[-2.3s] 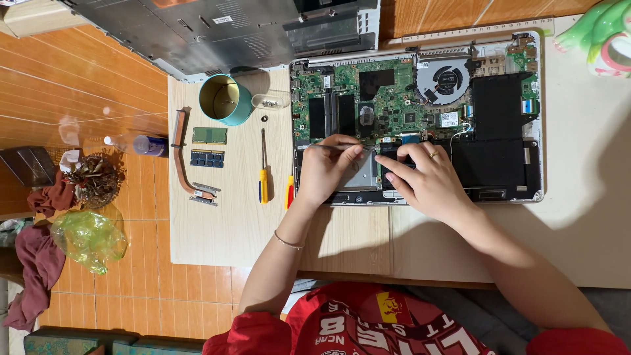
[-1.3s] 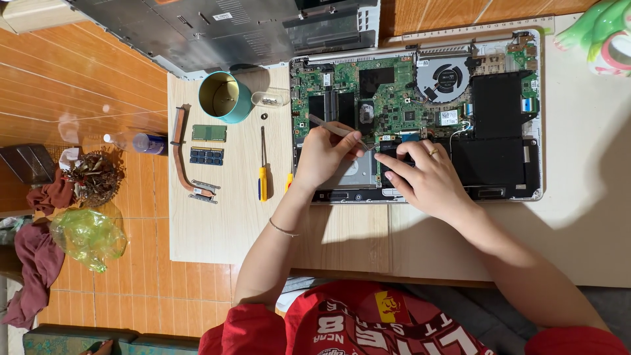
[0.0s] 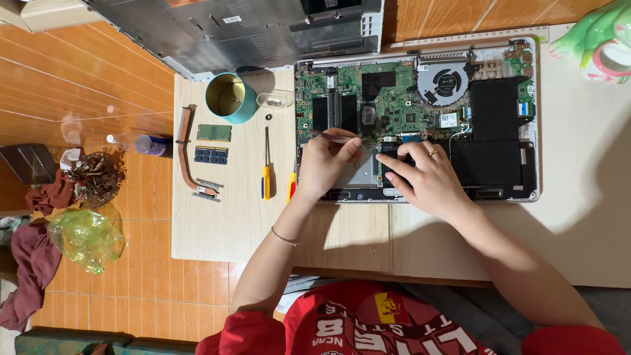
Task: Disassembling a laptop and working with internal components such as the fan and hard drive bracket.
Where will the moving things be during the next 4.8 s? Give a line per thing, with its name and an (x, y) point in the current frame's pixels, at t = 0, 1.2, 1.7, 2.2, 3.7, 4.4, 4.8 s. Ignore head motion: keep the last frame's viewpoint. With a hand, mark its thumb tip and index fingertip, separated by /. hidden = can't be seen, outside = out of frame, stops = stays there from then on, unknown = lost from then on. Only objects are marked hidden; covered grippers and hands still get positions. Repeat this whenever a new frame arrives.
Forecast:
curved metal tweezers: (340, 139) (343, 139) (312, 139) (276, 142) (275, 151) (260, 154) (258, 155)
left hand: (357, 140)/(356, 140) (355, 135)/(358, 140) (328, 137)/(331, 136) (280, 137)/(286, 138) (272, 146)/(280, 147) (247, 150)/(259, 149) (246, 150)/(257, 151)
right hand: (389, 177)/(379, 158) (388, 182)/(380, 158) (386, 180)/(385, 151) (385, 181)/(384, 150) (395, 164)/(390, 142) stops

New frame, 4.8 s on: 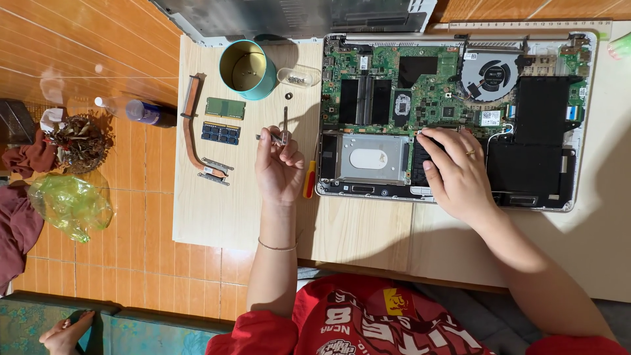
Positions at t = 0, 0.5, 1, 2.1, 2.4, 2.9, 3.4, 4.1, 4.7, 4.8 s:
curved metal tweezers: (274, 139) (259, 146) (256, 146) (108, 249) (129, 234) (187, 181) (195, 169) (282, 103) stops
left hand: (261, 132)/(274, 134) (243, 140)/(256, 141) (240, 141)/(252, 142) (77, 270)/(106, 241) (105, 249)/(131, 220) (169, 181)/(203, 170) (169, 171)/(199, 160) (272, 94)/(297, 95) (275, 99)/(297, 100) (274, 98)/(294, 100)
right hand: (426, 161)/(421, 138) (419, 177)/(412, 160) (404, 187)/(406, 180) (403, 199)/(412, 182) (401, 201)/(412, 180) (358, 254)/(342, 241) (408, 277)/(391, 262) (419, 261)/(428, 213) (421, 275)/(434, 259) (427, 228)/(441, 228)

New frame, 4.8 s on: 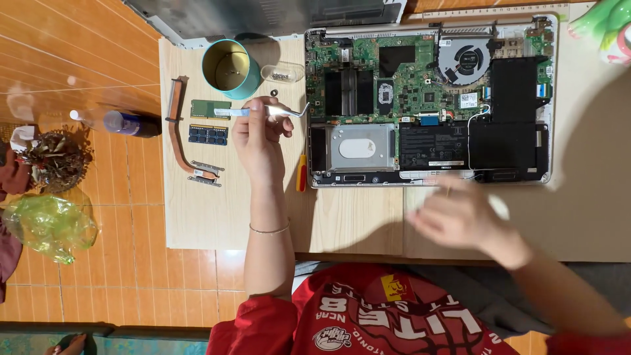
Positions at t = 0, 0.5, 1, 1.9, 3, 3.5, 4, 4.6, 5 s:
curved metal tweezers: (261, 111) (242, 118) (247, 143) (256, 140) stops
yellow and blue screwdriver: (269, 148) (269, 148) (269, 148) (272, 147) (286, 175) (279, 171) (277, 148) (283, 143) (283, 143)
red and yellow screwdriver: (303, 157) (303, 157) (303, 157) (303, 157) (303, 157) (303, 157) (303, 157) (340, 161) (373, 165)
left hand: (253, 103)/(272, 103) (253, 108)/(261, 101) (249, 175)/(253, 151) (293, 180)/(288, 168) (267, 182)/(277, 181) (270, 181)/(268, 175) (279, 168)/(274, 153) (273, 192)/(272, 178) (361, 181)/(365, 172)
right hand: (410, 215)/(423, 215) (390, 131)/(391, 125) (437, 102)/(439, 102) (416, 116)/(417, 112) (376, 194)/(363, 150) (371, 191)/(360, 152) (378, 181)/(370, 139) (402, 148)/(398, 141) (400, 163)/(394, 154)

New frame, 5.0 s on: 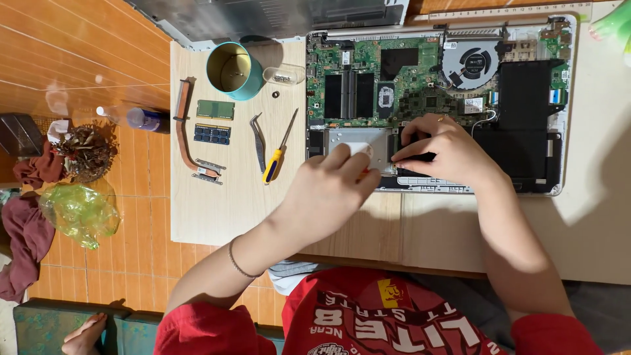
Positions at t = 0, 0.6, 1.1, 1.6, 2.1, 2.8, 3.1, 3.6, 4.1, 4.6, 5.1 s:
left hand: (356, 188)/(360, 179) (378, 183)/(377, 175) (385, 194)/(387, 182) (379, 187)/(376, 180) (386, 177)/(392, 165) (428, 193)/(429, 166) (427, 190)/(420, 170) (408, 177)/(400, 170) (418, 184)/(416, 157) (402, 174)/(397, 166) (414, 191)/(426, 167)
right hand: (403, 169)/(397, 161) (402, 167)/(400, 158) (414, 164)/(407, 158) (403, 166)/(406, 155) (406, 160)/(410, 153) (405, 149)/(406, 134) (408, 151)/(405, 138) (410, 161)/(407, 148) (408, 157)/(405, 132) (412, 165)/(408, 157) (410, 159)/(405, 135)

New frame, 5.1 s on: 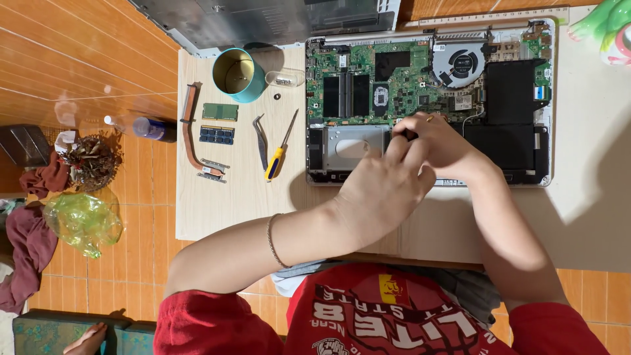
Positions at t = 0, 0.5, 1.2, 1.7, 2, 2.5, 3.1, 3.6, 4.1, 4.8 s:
red and yellow screwdriver: hidden (323, 166) (242, 163) (250, 162) (248, 164) (242, 169) (357, 167) (365, 165) hidden hidden
left hand: (405, 186)/(415, 163) (312, 156)/(312, 158) (245, 180)/(232, 167) (258, 179)/(242, 167) (257, 177)/(241, 164) (234, 180)/(232, 168) (346, 178)/(351, 169) (353, 179)/(354, 170) (366, 182)/(364, 178) (379, 189)/(383, 177)
right hand: (403, 160)/(397, 138) (393, 174)/(390, 166) (393, 173)/(396, 167) (393, 173)/(397, 166) (392, 173)/(396, 167) (397, 172)/(388, 165) (396, 182)/(386, 171) (395, 181)/(387, 171) (396, 177)/(392, 168) (400, 175)/(393, 161)

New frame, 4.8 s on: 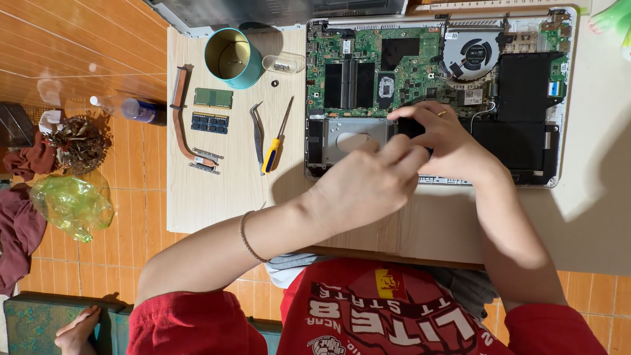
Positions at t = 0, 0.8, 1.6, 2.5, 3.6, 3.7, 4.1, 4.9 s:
curved metal tweezers: (257, 134) (257, 134) (257, 134) (257, 134) (257, 134) (257, 134) (256, 125) (381, 161)
left hand: (388, 182)/(392, 169) (400, 173)/(402, 162) (390, 183)/(386, 180) (384, 159)/(358, 169) (247, 156)/(237, 158) (250, 150)/(244, 152) (263, 135)/(257, 141) (368, 204)/(384, 158)
right hand: (407, 165)/(401, 150) (405, 155)/(392, 120) (402, 166)/(403, 160) (403, 168)/(395, 160) (403, 162)/(393, 158) (404, 162)/(393, 158) (400, 149)/(391, 142) (406, 139)/(404, 132)

